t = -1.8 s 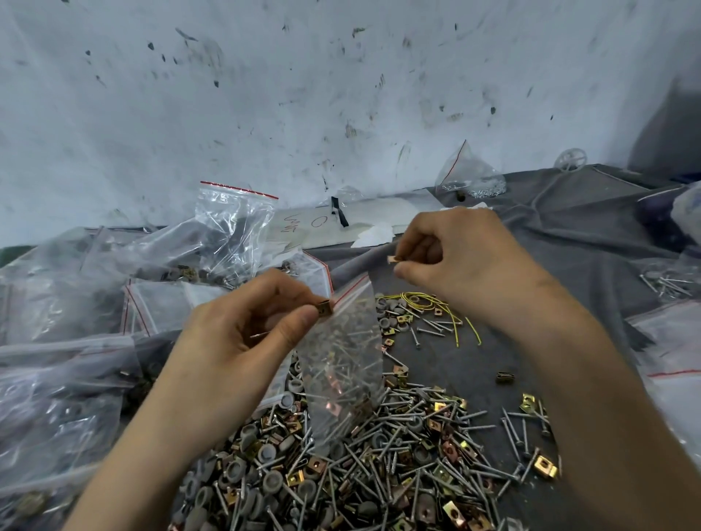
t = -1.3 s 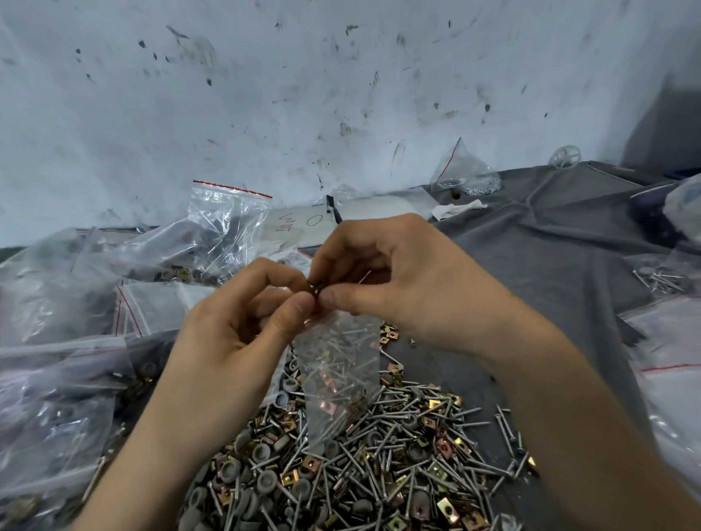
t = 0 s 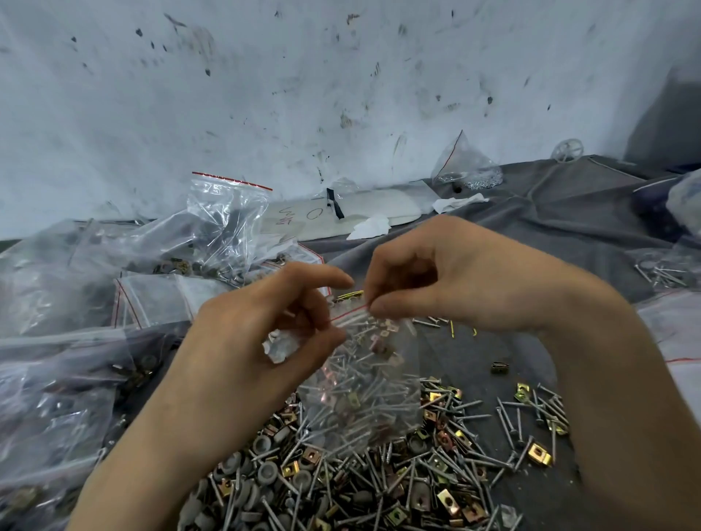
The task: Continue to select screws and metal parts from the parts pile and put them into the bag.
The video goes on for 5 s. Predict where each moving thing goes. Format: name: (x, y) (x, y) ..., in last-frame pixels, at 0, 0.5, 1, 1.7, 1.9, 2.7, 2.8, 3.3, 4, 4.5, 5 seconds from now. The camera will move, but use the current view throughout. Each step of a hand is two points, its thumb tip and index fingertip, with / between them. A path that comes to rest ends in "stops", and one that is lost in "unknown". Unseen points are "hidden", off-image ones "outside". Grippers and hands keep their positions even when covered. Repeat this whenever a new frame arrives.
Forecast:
clear zip bag of screws, clips and caps: (359, 381) (337, 349) (302, 351) (331, 355) (327, 344) (320, 343) (318, 342) (319, 338) (318, 340) (323, 350) (319, 344)
left hand: (349, 330)/(357, 283) (322, 312)/(318, 310) (290, 304)/(289, 306) (312, 293)/(326, 293) (304, 285)/(316, 287) (295, 283)/(305, 284) (292, 280)/(305, 283) (289, 277)/(302, 279) (292, 279)/(300, 286) (304, 289)/(314, 291) (292, 285)/(306, 290)
right hand: (365, 312)/(363, 309) (351, 279)/(342, 269) (362, 372)/(355, 362) (324, 274)/(325, 264) (351, 241)/(343, 238) (361, 354)/(359, 362) (356, 312)/(352, 311) (343, 223)/(341, 231) (349, 337)/(358, 348) (321, 268)/(317, 265) (339, 343)/(317, 349)

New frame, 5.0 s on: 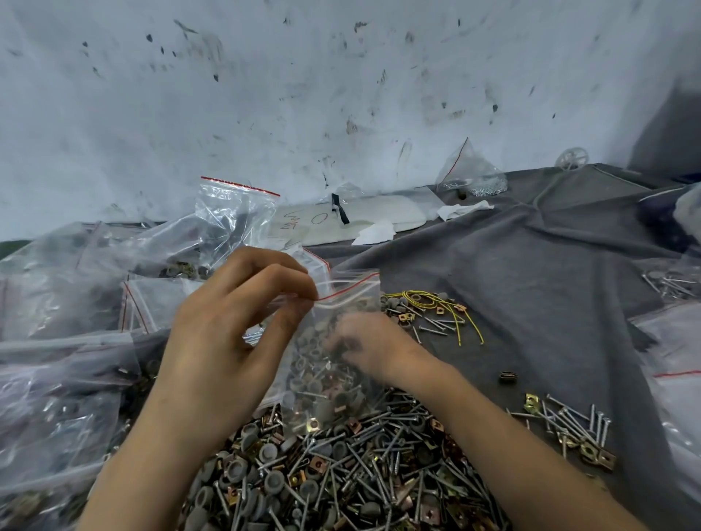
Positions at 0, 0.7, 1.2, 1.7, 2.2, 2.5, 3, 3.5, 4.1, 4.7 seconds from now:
clear zip bag of screws, clips and caps: (331, 353) (331, 356) (337, 359) (329, 356) (326, 358) (330, 363) (324, 350) (321, 351) (326, 366) (347, 367)
grey round cap: hidden hidden hidden hidden (340, 256) (329, 289) (340, 390) (336, 391) hidden hidden
left hand: (305, 293)/(318, 298) (310, 297)/(320, 301) (320, 299)/(330, 305) (313, 300)/(323, 303) (312, 300)/(324, 304) (314, 304)/(326, 304) (303, 297)/(313, 299) (301, 297)/(311, 299) (312, 303)/(321, 304) (318, 323)/(322, 226)
right hand: (345, 349)/(323, 356) (362, 293)/(352, 282) (358, 250)/(351, 252) (353, 353)/(349, 369) (361, 274)/(339, 262) (350, 283)/(332, 285) (368, 311)/(361, 326) (357, 310)/(355, 323) (329, 321)/(346, 312) (346, 315)/(343, 307)

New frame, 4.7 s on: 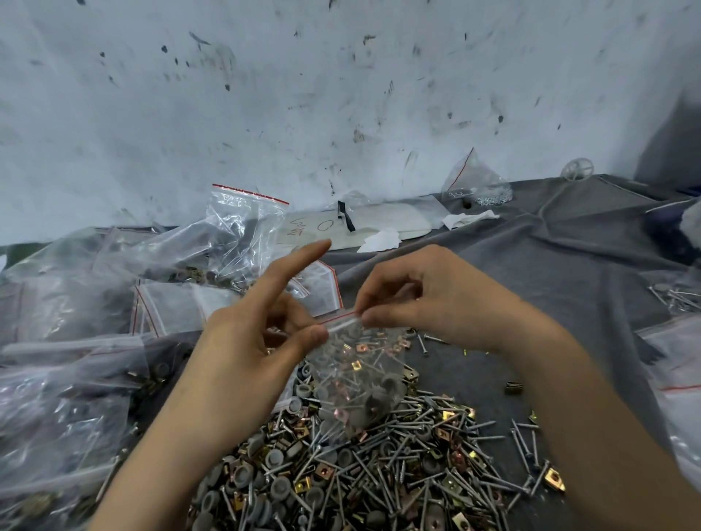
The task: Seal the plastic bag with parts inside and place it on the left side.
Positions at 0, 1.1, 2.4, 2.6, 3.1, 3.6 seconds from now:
clear zip bag of screws, clips and caps: (356, 374) (363, 382) (350, 391) stops
left hand: (328, 330)/(334, 236) (347, 328)/(337, 337) (345, 331)/(337, 346) (349, 334)/(341, 353) (336, 325)/(332, 349) (345, 330)/(337, 358)
right hand: (355, 323)/(352, 315) (354, 330)/(346, 329) (341, 338)/(350, 342) (342, 342)/(350, 345) (342, 335)/(393, 340) (355, 330)/(412, 335)

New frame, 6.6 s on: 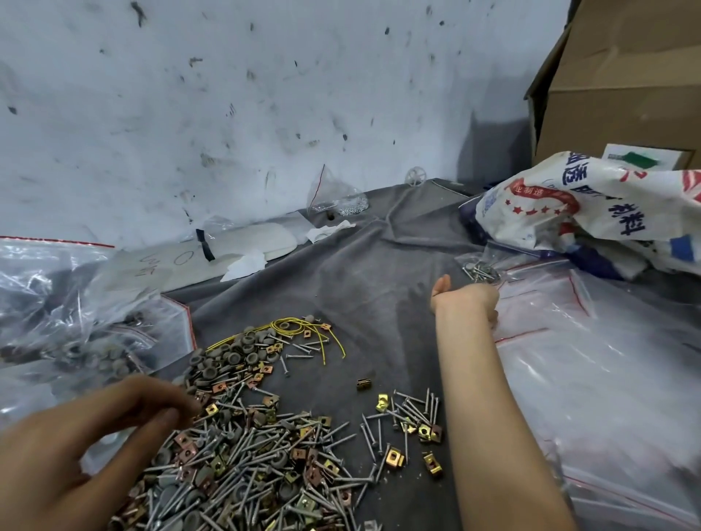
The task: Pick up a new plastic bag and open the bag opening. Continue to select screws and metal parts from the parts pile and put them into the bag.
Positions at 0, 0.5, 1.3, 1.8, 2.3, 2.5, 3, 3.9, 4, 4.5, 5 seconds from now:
clear zip bag with red strip: hidden hidden (170, 369) (190, 393) (202, 407) (215, 397) (189, 406) (155, 433) (148, 432) (145, 408) (153, 422)

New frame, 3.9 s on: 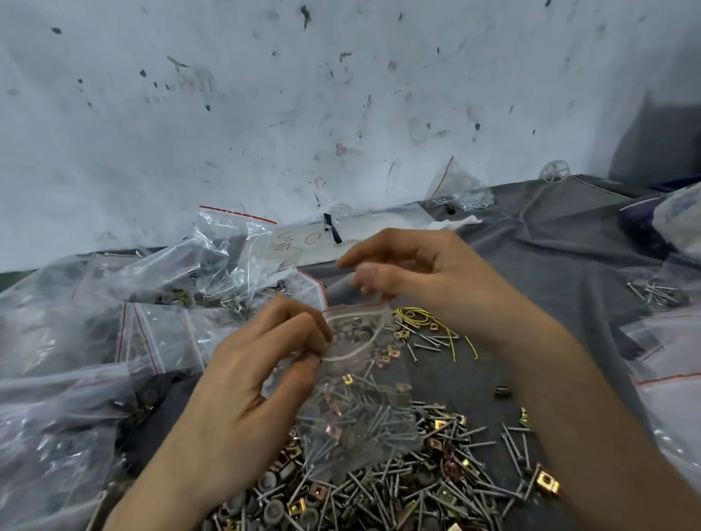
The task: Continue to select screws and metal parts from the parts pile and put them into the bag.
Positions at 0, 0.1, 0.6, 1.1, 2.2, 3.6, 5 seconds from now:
clear zip bag with red strip: (359, 389) (354, 386) (350, 365) (356, 378) (352, 369) stops
left hand: (321, 352)/(325, 367) (315, 343)/(324, 358) (299, 325)/(314, 335) (321, 335)/(325, 355) (311, 330)/(320, 342) stops
right hand: (350, 273)/(340, 266) (372, 282)/(364, 278) (415, 350)/(414, 335) (369, 248)/(356, 261) (407, 310)/(408, 306) (413, 312)/(407, 313) (351, 362)/(360, 364)

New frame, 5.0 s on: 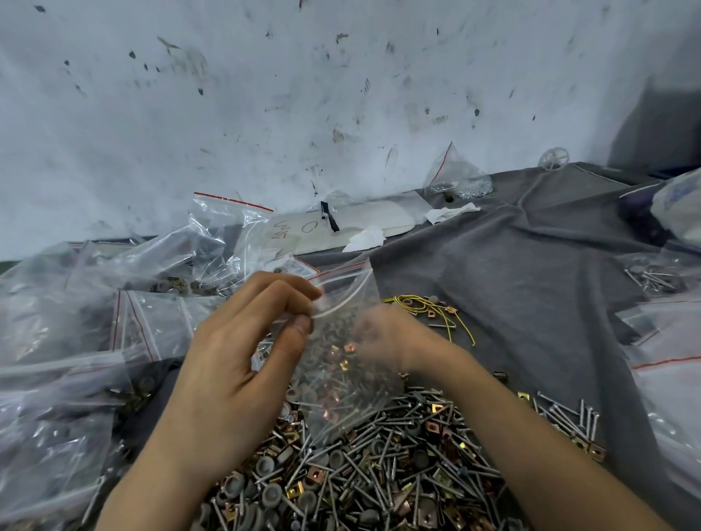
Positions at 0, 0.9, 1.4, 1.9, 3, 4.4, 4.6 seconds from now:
clear zip bag with red strip: (346, 350) (352, 360) (339, 349) (340, 352) (332, 352) (355, 377) (351, 373)
left hand: (303, 313)/(318, 323) (314, 314)/(325, 323) (298, 306)/(310, 316) (299, 307)/(313, 315) (300, 305)/(317, 314) (337, 331)/(347, 334) (331, 316)/(345, 322)
right hand: (349, 349)/(357, 350) (353, 238)/(342, 244) (373, 370)/(370, 373) (367, 304)/(364, 301) (373, 356)/(365, 364) (343, 279)/(341, 276) (356, 251)/(342, 251)

